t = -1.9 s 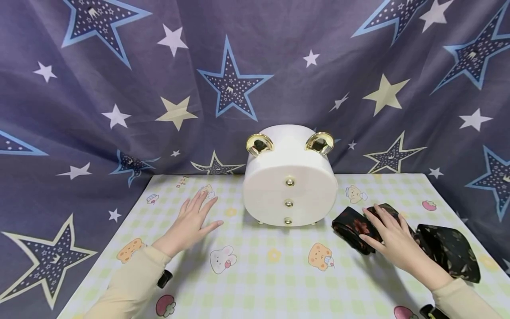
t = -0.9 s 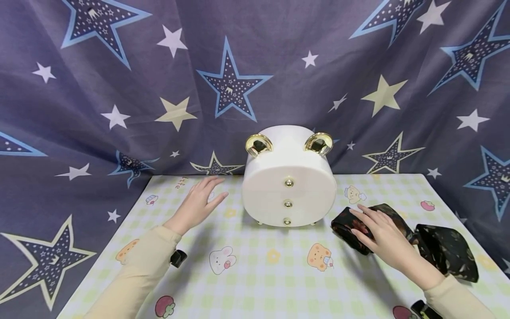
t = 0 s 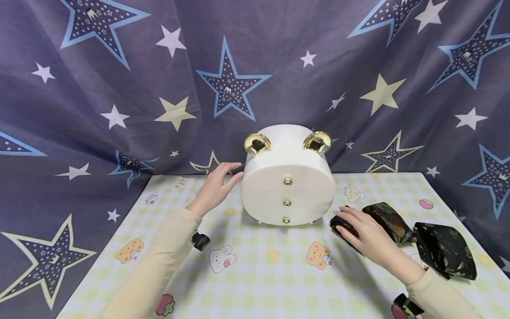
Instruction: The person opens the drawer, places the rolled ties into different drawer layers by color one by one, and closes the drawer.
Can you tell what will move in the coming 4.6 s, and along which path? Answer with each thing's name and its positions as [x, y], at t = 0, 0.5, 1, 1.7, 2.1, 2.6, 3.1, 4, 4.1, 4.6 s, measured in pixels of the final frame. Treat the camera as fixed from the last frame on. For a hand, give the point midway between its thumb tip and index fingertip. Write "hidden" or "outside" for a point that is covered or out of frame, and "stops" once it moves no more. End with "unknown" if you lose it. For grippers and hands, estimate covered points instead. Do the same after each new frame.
left hand: [236, 168] [241, 161] [245, 158] stops
right hand: [329, 219] [324, 218] [313, 212] [300, 199] [293, 191] [285, 184] [281, 181] [279, 181] [278, 182] [280, 188]

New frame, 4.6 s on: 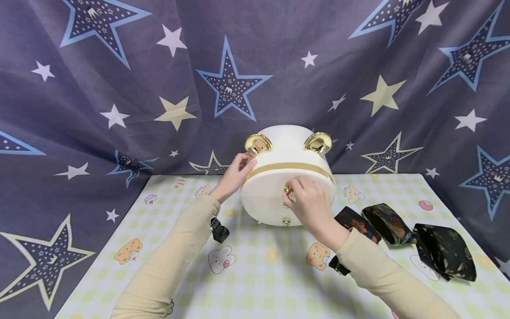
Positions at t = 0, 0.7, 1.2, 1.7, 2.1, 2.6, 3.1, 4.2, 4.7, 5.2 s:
white drawer with gold knob: [287, 182] [287, 187] [288, 191] [289, 196] [289, 199] [290, 201] stops
right hand: [280, 188] [281, 197] [281, 204] [282, 210] [283, 217] [284, 222] [285, 226] [283, 228] [291, 232] [316, 238]

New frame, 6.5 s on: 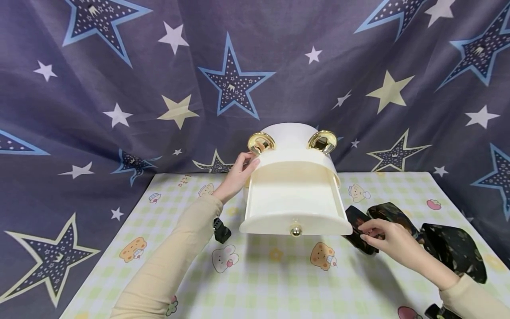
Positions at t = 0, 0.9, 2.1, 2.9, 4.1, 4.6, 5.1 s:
right hand: [351, 232] [352, 217] [347, 220] [345, 223] [337, 225] [338, 224] [347, 215]

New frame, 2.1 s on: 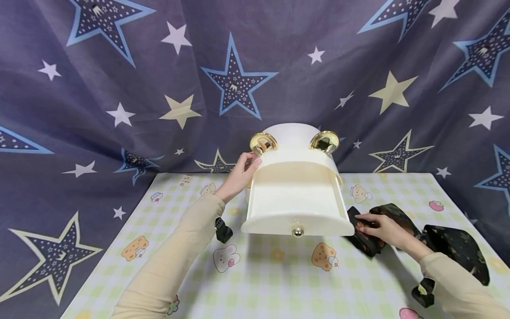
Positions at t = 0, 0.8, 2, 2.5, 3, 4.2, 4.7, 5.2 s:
rolled dark tie with red flowers: [364, 232] [365, 233] [360, 236] [361, 234] [372, 224] [385, 202] [368, 186] [335, 181]
right hand: [349, 221] [347, 224] [339, 226] [340, 224] [349, 215] [360, 190] [343, 178] [312, 178]

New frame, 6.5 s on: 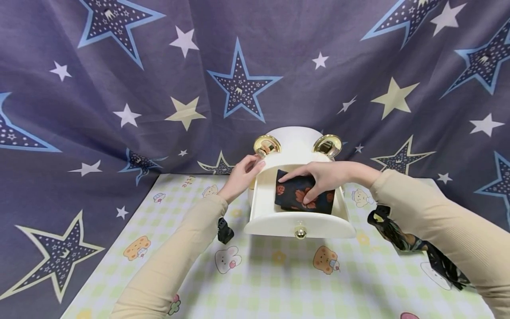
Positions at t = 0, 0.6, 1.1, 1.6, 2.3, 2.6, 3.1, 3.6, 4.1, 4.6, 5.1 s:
right hand: [284, 190] [286, 187] [292, 185] [298, 180] [304, 188] [308, 194] [311, 206] [310, 220] [302, 233] [296, 236] [292, 233]

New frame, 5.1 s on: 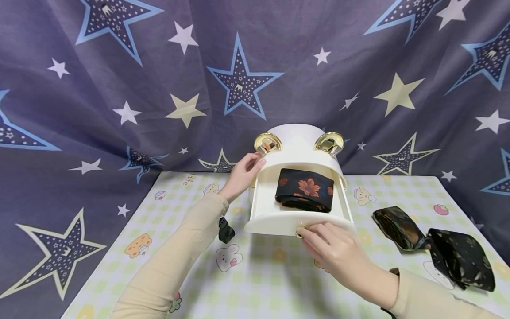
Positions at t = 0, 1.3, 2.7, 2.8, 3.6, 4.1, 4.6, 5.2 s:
white drawer with gold knob: [300, 214] [299, 200] [297, 183] stops
right hand: [292, 233] [292, 215] [289, 195] [289, 193] [289, 185] stops

